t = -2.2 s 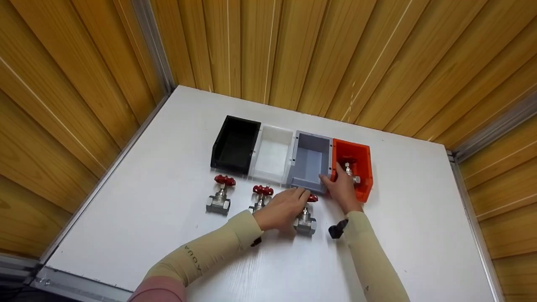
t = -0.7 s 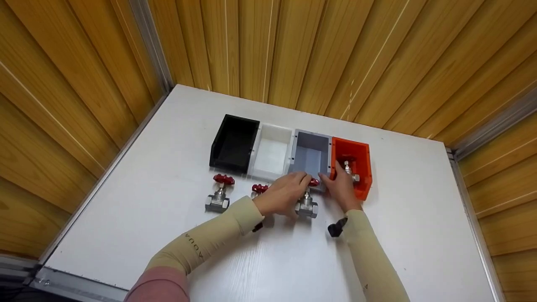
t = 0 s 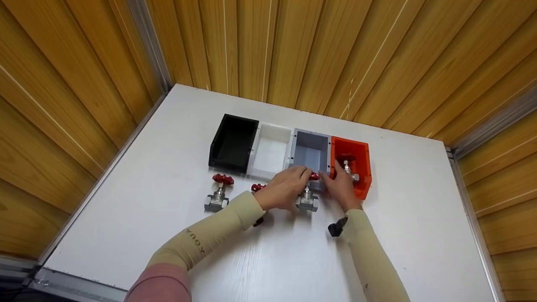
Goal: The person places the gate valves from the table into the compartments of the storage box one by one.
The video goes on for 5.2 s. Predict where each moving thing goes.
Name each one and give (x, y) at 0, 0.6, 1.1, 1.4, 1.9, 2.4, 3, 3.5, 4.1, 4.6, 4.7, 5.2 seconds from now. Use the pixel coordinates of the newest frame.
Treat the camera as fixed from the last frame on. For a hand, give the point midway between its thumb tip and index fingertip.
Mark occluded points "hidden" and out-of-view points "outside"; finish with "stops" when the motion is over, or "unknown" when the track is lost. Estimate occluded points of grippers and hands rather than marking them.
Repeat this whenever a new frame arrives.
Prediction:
steel gate valve with red handwheel: (308, 193) (308, 190) (309, 186) (308, 185) (308, 182) (308, 179) (308, 176) (308, 173) (309, 168) (310, 167) stops
left hand: (310, 196) (310, 193) (311, 189) (311, 188) (310, 185) (311, 182) (311, 179) (311, 176) (311, 171) (312, 169) stops

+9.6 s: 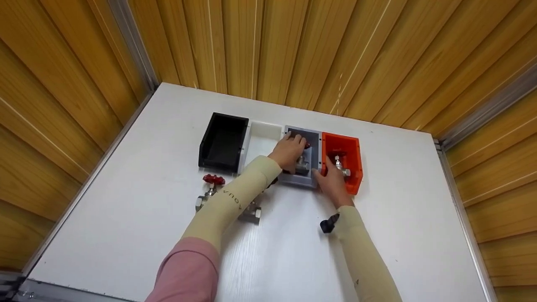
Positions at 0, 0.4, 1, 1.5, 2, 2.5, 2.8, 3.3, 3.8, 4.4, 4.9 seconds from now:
left hand: (304, 159) (304, 159) (303, 157) (303, 158) (307, 157) (308, 155) (307, 157) (299, 158) (291, 165) (284, 172) (279, 174)

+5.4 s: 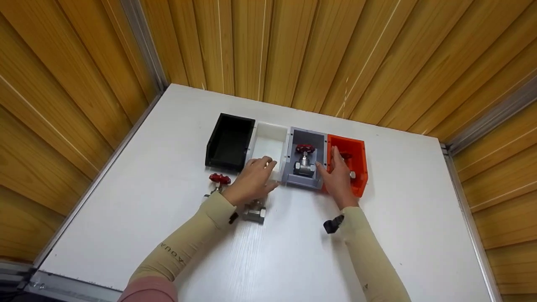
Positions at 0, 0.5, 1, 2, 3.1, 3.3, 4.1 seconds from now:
left hand: (281, 176) (276, 179) (274, 182) (271, 193) (266, 204) stops
right hand: (330, 157) (322, 155) (313, 156) (298, 158) (292, 159) stops

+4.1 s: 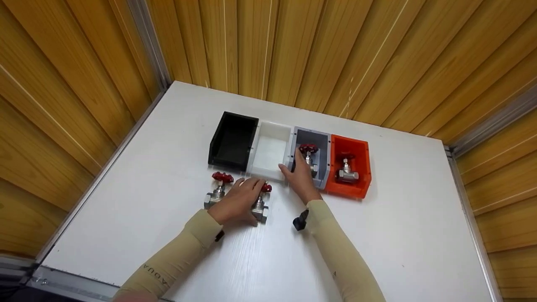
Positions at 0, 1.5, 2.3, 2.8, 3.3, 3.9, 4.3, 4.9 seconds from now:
steel gate valve with red handwheel: (260, 203) (260, 201) (262, 194) (264, 188) (265, 182) (267, 174) (268, 169) (272, 162)
left hand: (267, 205) (267, 204) (268, 196) (270, 189) (271, 183) (273, 176) (274, 170) (278, 165)

